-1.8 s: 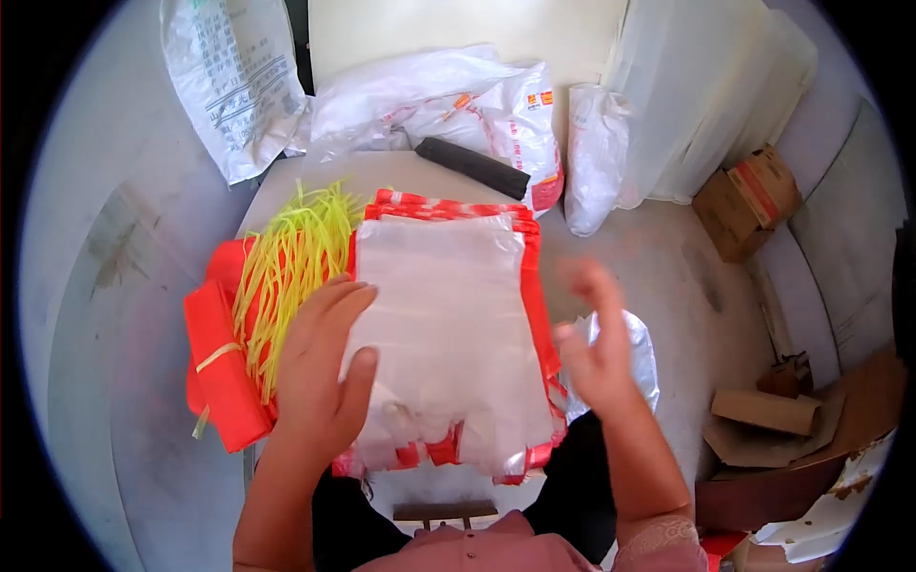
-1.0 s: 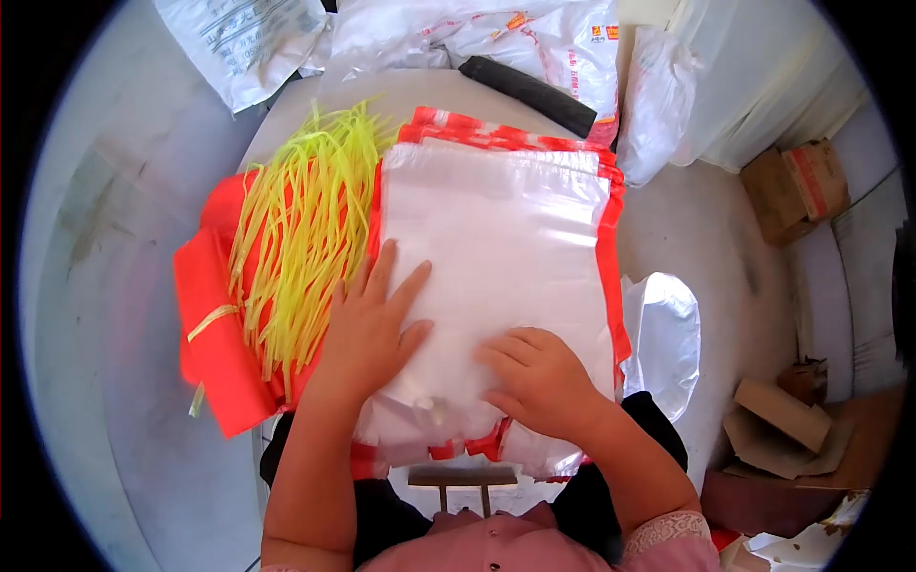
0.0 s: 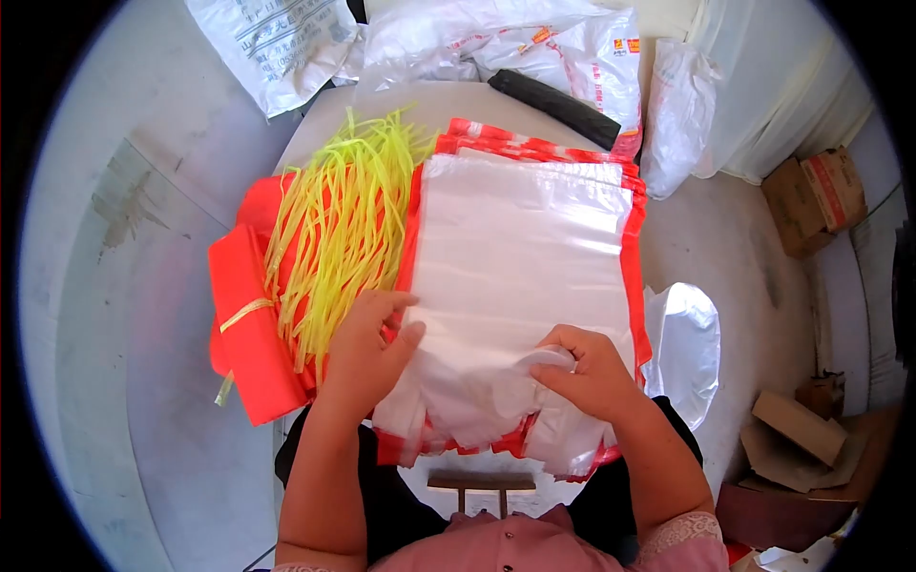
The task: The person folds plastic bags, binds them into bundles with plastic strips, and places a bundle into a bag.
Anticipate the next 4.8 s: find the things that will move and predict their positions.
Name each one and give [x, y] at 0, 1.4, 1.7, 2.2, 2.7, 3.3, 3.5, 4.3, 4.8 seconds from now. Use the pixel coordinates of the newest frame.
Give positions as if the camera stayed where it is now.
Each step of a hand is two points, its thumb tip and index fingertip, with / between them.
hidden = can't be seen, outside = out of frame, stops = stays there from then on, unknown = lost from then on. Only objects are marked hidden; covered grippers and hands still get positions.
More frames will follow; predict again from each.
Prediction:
left hand: [417, 331]/[410, 305] [445, 363]/[431, 302] [436, 397]/[442, 330] [440, 366]/[453, 329] [465, 373]/[475, 332] [483, 389]/[503, 349] [484, 386]/[502, 350] [485, 396]/[508, 364] [500, 404]/[508, 380]
right hand: [534, 371]/[536, 361] [547, 351]/[551, 345] [532, 402]/[527, 379] [485, 422]/[468, 411] [554, 364]/[550, 337] [552, 362]/[550, 344] [550, 393]/[555, 381] [526, 424]/[516, 398] [525, 400]/[526, 388]

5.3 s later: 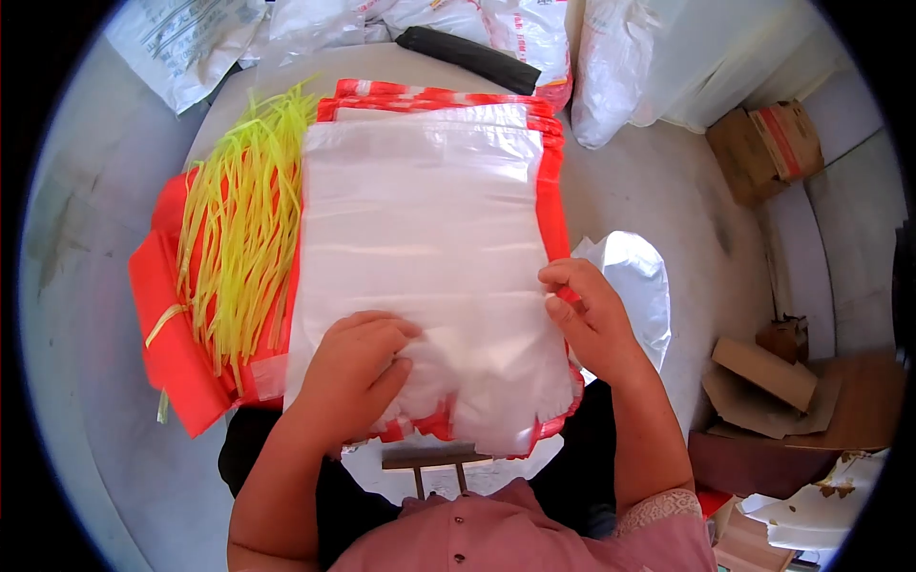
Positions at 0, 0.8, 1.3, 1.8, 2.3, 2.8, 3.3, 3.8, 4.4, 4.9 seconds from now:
left hand: [402, 365]/[408, 346] [406, 376]/[408, 371] [406, 382]/[409, 373] [404, 383]/[406, 376] [404, 386]/[410, 375] [406, 396]/[410, 383] [411, 378]/[410, 367] [407, 365]/[411, 346] [388, 373]/[409, 343] [367, 360]/[374, 338]
right hand: [548, 305]/[545, 279] [558, 388]/[498, 374] [483, 320]/[443, 301] [469, 284]/[437, 264] [451, 293]/[441, 257] [452, 343]/[430, 304] [466, 352]/[450, 328] [457, 382]/[440, 372] [466, 367]/[445, 352] [470, 355]/[450, 344]

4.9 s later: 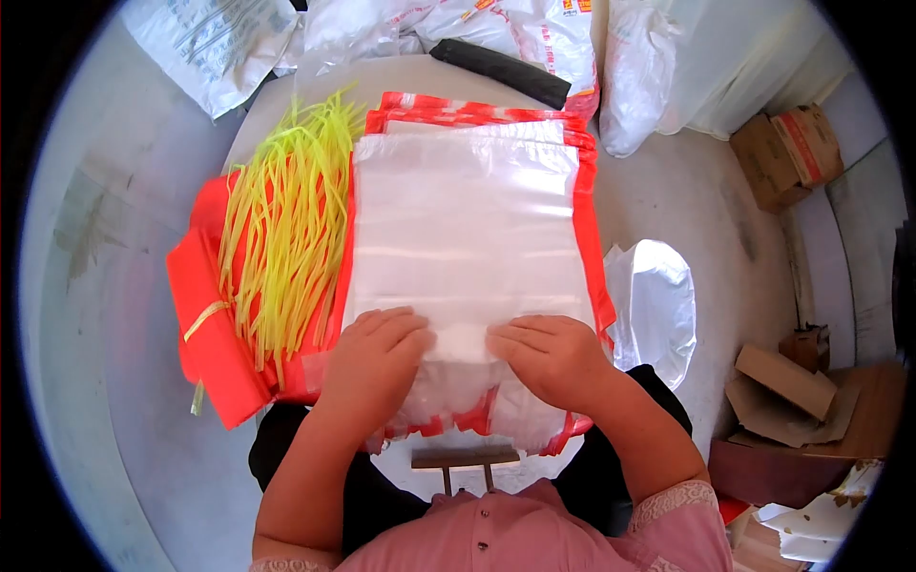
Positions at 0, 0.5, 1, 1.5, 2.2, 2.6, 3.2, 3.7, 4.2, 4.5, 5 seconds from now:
bundle of translucent white plastic bags: [467, 255] [465, 267] [467, 262] [470, 264] [467, 265] [465, 268] [467, 272] [464, 274] stops
left hand: [416, 355]/[424, 335] [407, 351]/[402, 340] [399, 317]/[386, 294] [389, 322]/[384, 308] [390, 326]/[381, 318] [395, 341]/[387, 332] [404, 370]/[406, 349] [403, 387]/[404, 369] [421, 392]/[445, 371] [422, 381]/[433, 368] [411, 390]/[416, 369]
right hand: [513, 352]/[496, 341] [530, 361]/[511, 328] [541, 306]/[539, 285] [557, 315]/[551, 283] [547, 319]/[543, 284] [540, 341]/[522, 281] [518, 362]/[502, 325] [508, 374]/[479, 315] [510, 380]/[475, 327] [513, 376]/[486, 352] [531, 372]/[516, 360]

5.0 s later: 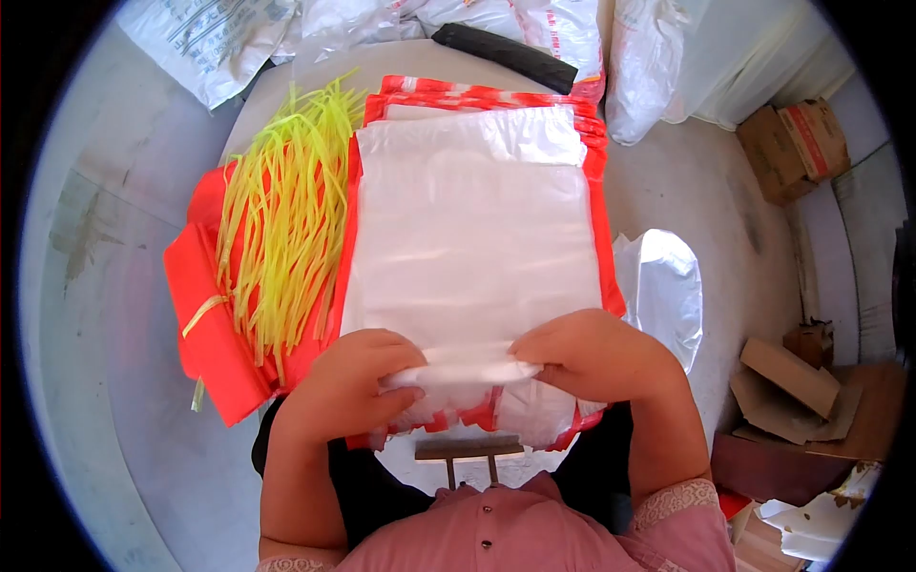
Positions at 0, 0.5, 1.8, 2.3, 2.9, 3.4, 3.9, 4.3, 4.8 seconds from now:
bundle of translucent white plastic bags: [472, 272] [477, 257] [478, 249] [478, 242] [490, 263] [488, 260] [482, 263] [479, 261] [556, 240]
left hand: [414, 387]/[419, 366] [391, 304]/[380, 316] [432, 349]/[444, 294] [386, 327]/[408, 278] [387, 268]/[379, 252] [387, 263]/[371, 221] [455, 327]/[470, 276] [430, 307]/[448, 259] [439, 315]/[451, 286]
right hand: [540, 368]/[524, 356] [525, 277]/[532, 269] [545, 344]/[516, 296] [582, 311]/[547, 280] [585, 259]/[592, 255] [571, 231]/[590, 208] [527, 317]/[508, 273] [563, 282]/[540, 256] [658, 212]/[695, 171]

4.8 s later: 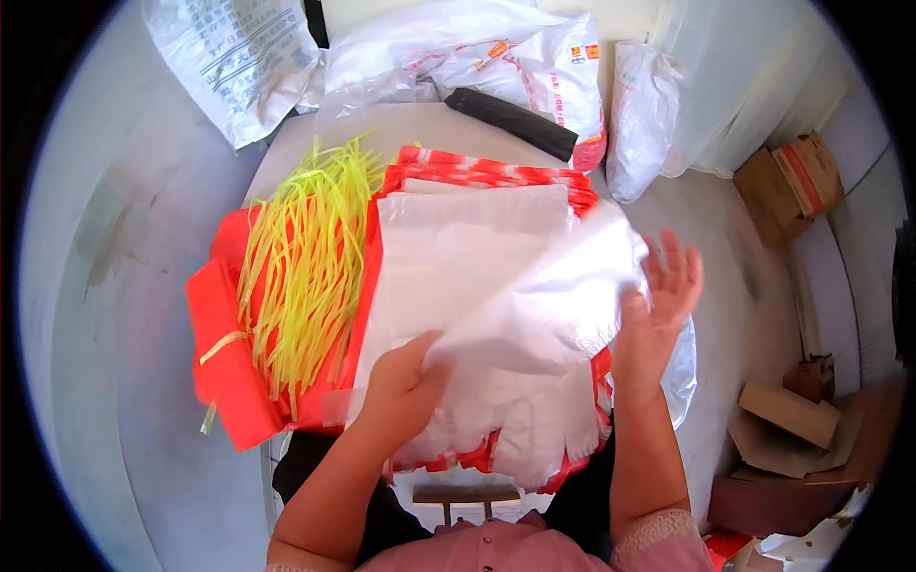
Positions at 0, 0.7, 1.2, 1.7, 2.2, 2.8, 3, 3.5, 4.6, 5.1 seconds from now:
bundle of translucent white plastic bags: [544, 307] [487, 336] [499, 344] [503, 349] [512, 342] [495, 356] [491, 344] stops
yellow plastic strip: hidden hidden hidden hidden [325, 285] [421, 290] [420, 307] [429, 321] [466, 315] [463, 323]
left hand: [444, 367]/[456, 343] [473, 412]/[475, 340] [383, 384]/[402, 346] [348, 304]/[349, 294] [321, 278]/[339, 269] [462, 353]/[465, 331] [468, 362]/[448, 322] [467, 358]/[465, 328] [456, 354]/[449, 306] [414, 340]/[412, 335]
right hand: [630, 282]/[667, 241] [525, 317]/[528, 287] [518, 347]/[516, 294] [518, 348]/[511, 315] [531, 321]/[515, 291] [514, 328]/[492, 323] [513, 340]/[506, 341] [544, 345]/[541, 334] [497, 358]/[482, 335] [490, 363]/[477, 339]

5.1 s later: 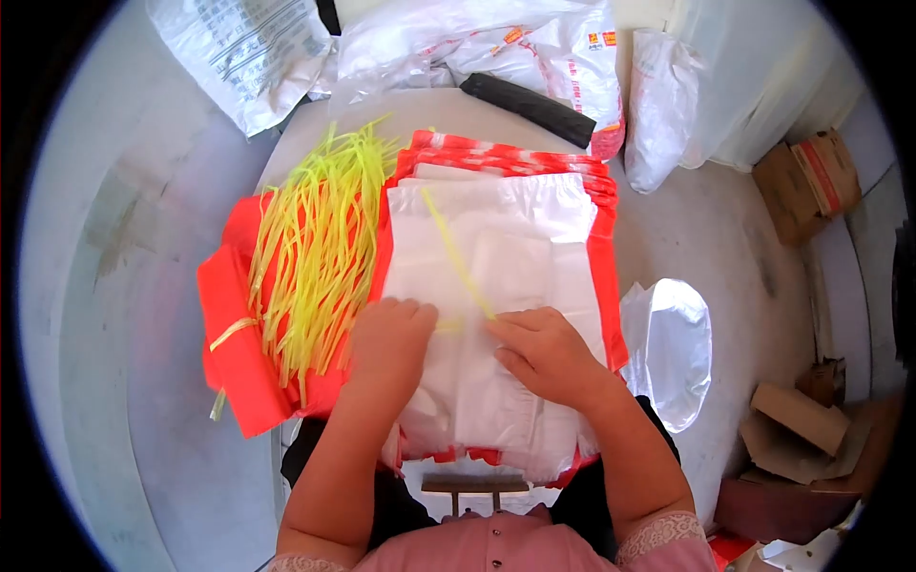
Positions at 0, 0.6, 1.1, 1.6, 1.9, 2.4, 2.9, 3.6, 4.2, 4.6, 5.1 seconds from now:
yellow plastic strip: [475, 312] [472, 332] [488, 324] [487, 337] [478, 328] [496, 336] [483, 330] [491, 330] [493, 323] [490, 330] [487, 329]
left hand: [424, 328]/[423, 323] [478, 369]/[482, 314] [469, 345]/[462, 337] [472, 340]/[471, 331] [439, 334]/[435, 335] [463, 333]/[451, 341] [460, 336]/[448, 340] [472, 345]/[477, 316] [481, 339]/[474, 337] [477, 339]/[474, 332] [470, 335]/[467, 330]
right hand: [502, 353]/[488, 328] [486, 357]/[480, 340] [505, 350]/[498, 340] [505, 353]/[497, 338] [522, 339]/[512, 323] [538, 353]/[539, 345] [496, 343]/[499, 338] [494, 341]/[493, 334] [502, 338]/[489, 322] [507, 336]/[495, 321] [503, 351]/[496, 343]

